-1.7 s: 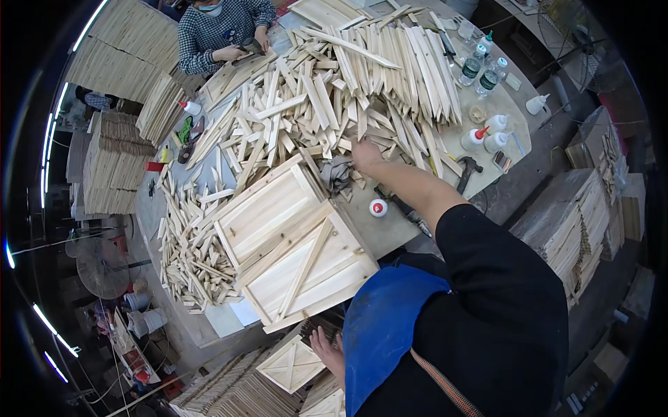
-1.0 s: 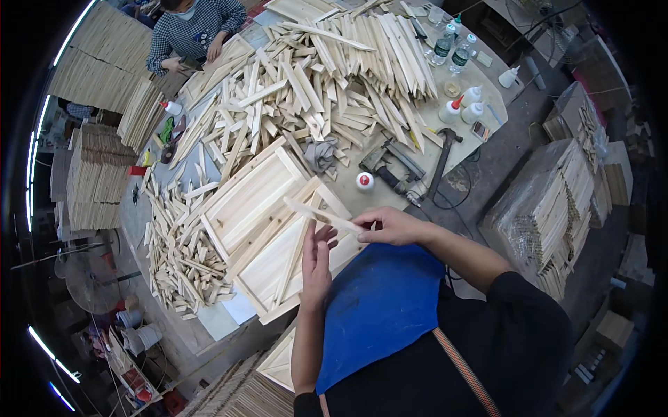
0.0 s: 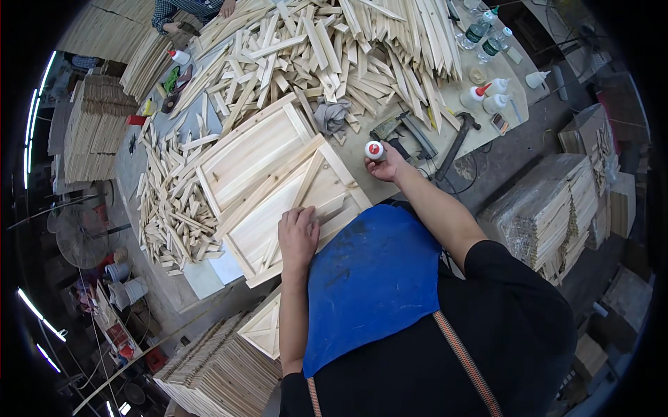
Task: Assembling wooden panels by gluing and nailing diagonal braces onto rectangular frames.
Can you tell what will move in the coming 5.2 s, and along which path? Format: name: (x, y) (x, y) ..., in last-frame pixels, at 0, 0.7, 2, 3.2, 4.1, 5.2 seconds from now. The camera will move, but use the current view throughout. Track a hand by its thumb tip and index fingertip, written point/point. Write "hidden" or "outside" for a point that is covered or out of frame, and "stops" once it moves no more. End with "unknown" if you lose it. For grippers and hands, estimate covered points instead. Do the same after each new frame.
angle-cut wooden brace strip: (327, 207) (323, 205) (306, 210) (321, 204) (312, 215) (331, 211)
white glue bottle with red nozzle: (375, 151) (395, 168) (358, 218) hidden (401, 154) (388, 164)
left hand: (315, 223)/(312, 208) (316, 219)/(308, 196) (293, 201)/(309, 198) (307, 196)/(325, 192) (307, 211)/(314, 202) (328, 221)/(339, 208)
right hand: (381, 141)/(365, 151) (404, 159)/(387, 168) (352, 230)/(357, 193) unknown

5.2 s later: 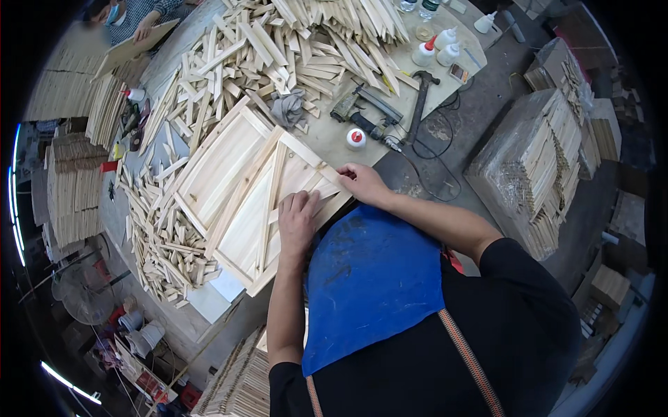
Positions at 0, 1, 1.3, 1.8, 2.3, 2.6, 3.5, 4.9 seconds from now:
angle-cut wooden brace strip: (311, 199) (300, 203) stops
short pointed wooden strip: hidden (232, 279) (232, 279) (244, 262) (242, 265) (242, 265) (241, 266) (247, 257)
left hand: (309, 209)/(316, 193) (307, 210)/(296, 195) (245, 289)/(240, 293) (267, 272)/(261, 278) (261, 277)/(259, 280) (261, 276)/(259, 280) (260, 279)/(258, 282) (241, 262)/(241, 260)
right hand: (339, 177)/(339, 173) (330, 193)/(325, 190) (328, 191)/(324, 188) (330, 191)/(326, 187) (328, 191)/(325, 186) (327, 191)/(325, 186) (327, 190)/(324, 185) (280, 241)/(267, 238)

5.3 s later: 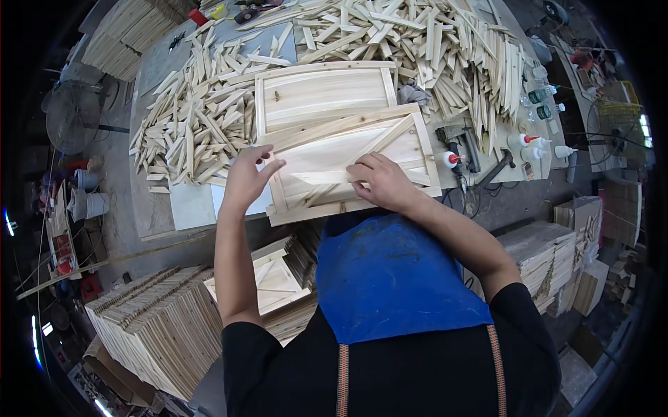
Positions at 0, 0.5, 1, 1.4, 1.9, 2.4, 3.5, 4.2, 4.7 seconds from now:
short pointed wooden strip: (320, 177) (326, 198) (301, 182) (306, 170) (229, 187) (293, 172) (255, 168) (257, 191) (255, 190)
left hand: (284, 172)/(278, 162) (320, 206)/(316, 188) (299, 204)/(293, 197) (304, 193)/(296, 184) (226, 192)/(233, 191) (289, 191)/(287, 175) (281, 183)/(273, 171) (259, 195)/(267, 194) (236, 205)/(237, 203)
right hand: (357, 185)/(352, 174) (342, 194)/(332, 184) (362, 180)/(358, 162) (391, 188)/(389, 176) (404, 192)/(404, 181) (407, 194)/(406, 183) (402, 196)/(400, 185) (403, 195)/(402, 186) (441, 188)/(442, 183)

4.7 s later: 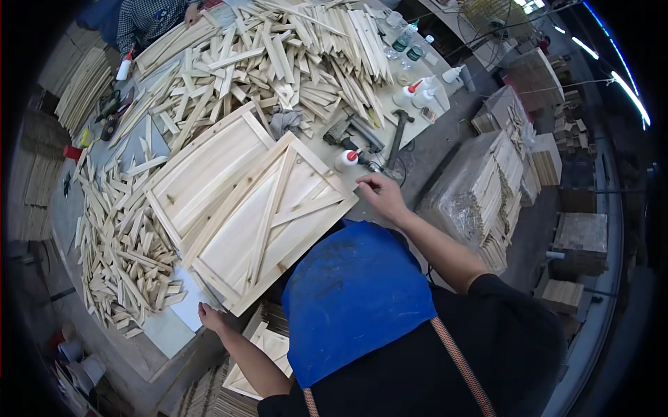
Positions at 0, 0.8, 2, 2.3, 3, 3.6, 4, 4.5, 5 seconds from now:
green pneumatic nail gun: (355, 139) (355, 139) (349, 136) (351, 132) (374, 169) (359, 188) (297, 202) (297, 207) (375, 175)
left hand: (203, 303)/(203, 300) (300, 226)/(294, 210) (269, 234)/(255, 222) (269, 234)/(256, 221) (271, 229)/(259, 218) (277, 225)/(264, 215) (281, 221)/(268, 211) (278, 231)/(265, 220) (154, 281)/(160, 283)
right hand: (358, 189)/(357, 184) (376, 149)/(378, 153) (351, 156)/(353, 139) (352, 152)/(357, 134) (377, 184)/(376, 176) (366, 200)/(372, 191) (311, 211)/(317, 199) (314, 212)/(317, 200) (380, 184)/(382, 175)

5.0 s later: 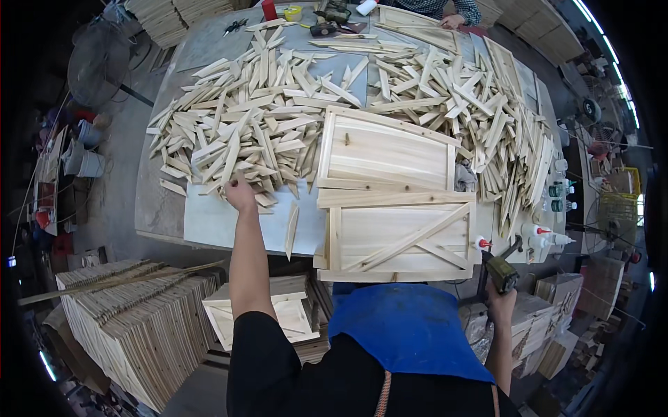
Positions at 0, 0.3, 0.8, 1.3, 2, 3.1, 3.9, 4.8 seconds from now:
white glue bottle with red nozzle: (480, 244) (480, 244) (480, 244) (480, 244) (480, 244) (478, 245) (480, 264) (494, 268)
green pneumatic nail gun: (499, 274) (496, 293) (495, 264) (489, 225) stops
pale mitered wooden strip: (232, 158) (235, 146) (248, 173) (349, 206) (366, 228) (351, 194) hidden hidden
left hand: (239, 172)/(241, 178) (231, 167)/(223, 166) (248, 174)/(252, 167) (358, 208)/(351, 207) (363, 230)/(369, 219) (350, 216)/(358, 200) (307, 166)/(294, 157) (249, 164)/(246, 155)
right hand: (489, 281)/(492, 275) (491, 297)/(490, 298) (481, 271)/(485, 269) (476, 233)/(486, 222) (477, 248)/(466, 249) (473, 237)/(461, 234) (486, 258)/(475, 255) (501, 266)/(487, 260)

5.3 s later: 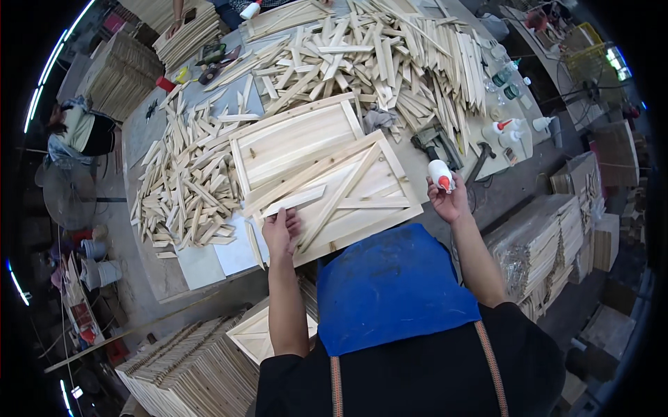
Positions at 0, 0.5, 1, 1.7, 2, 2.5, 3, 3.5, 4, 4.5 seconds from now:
white glue bottle with red nozzle: (440, 175) (441, 173) (432, 171) (415, 171) (418, 169) (418, 173) (433, 169) (461, 160) (495, 160) (511, 148)
pale mitered wooden strip: (293, 201) (301, 197) (296, 197) (319, 199) (329, 206) (336, 212) (350, 196) (383, 183) (407, 170) (424, 147)
left hand: (281, 211)/(283, 209) (306, 202)/(308, 187) (310, 204)/(316, 192) (315, 187)/(313, 173) (322, 190)/(324, 177) (328, 191)/(332, 178) (343, 180)/(349, 170) (373, 164)/(386, 162) (399, 151)/(413, 154) (416, 120)/(434, 126)
right hand: (452, 172)/(431, 175) (453, 169)/(433, 172) (443, 170)/(430, 166) (420, 188)/(414, 168) (423, 182)/(415, 161) (420, 176)/(413, 161) (438, 176)/(431, 159) (468, 172)/(461, 151) (498, 180)/(493, 151) (513, 165)/(509, 132)

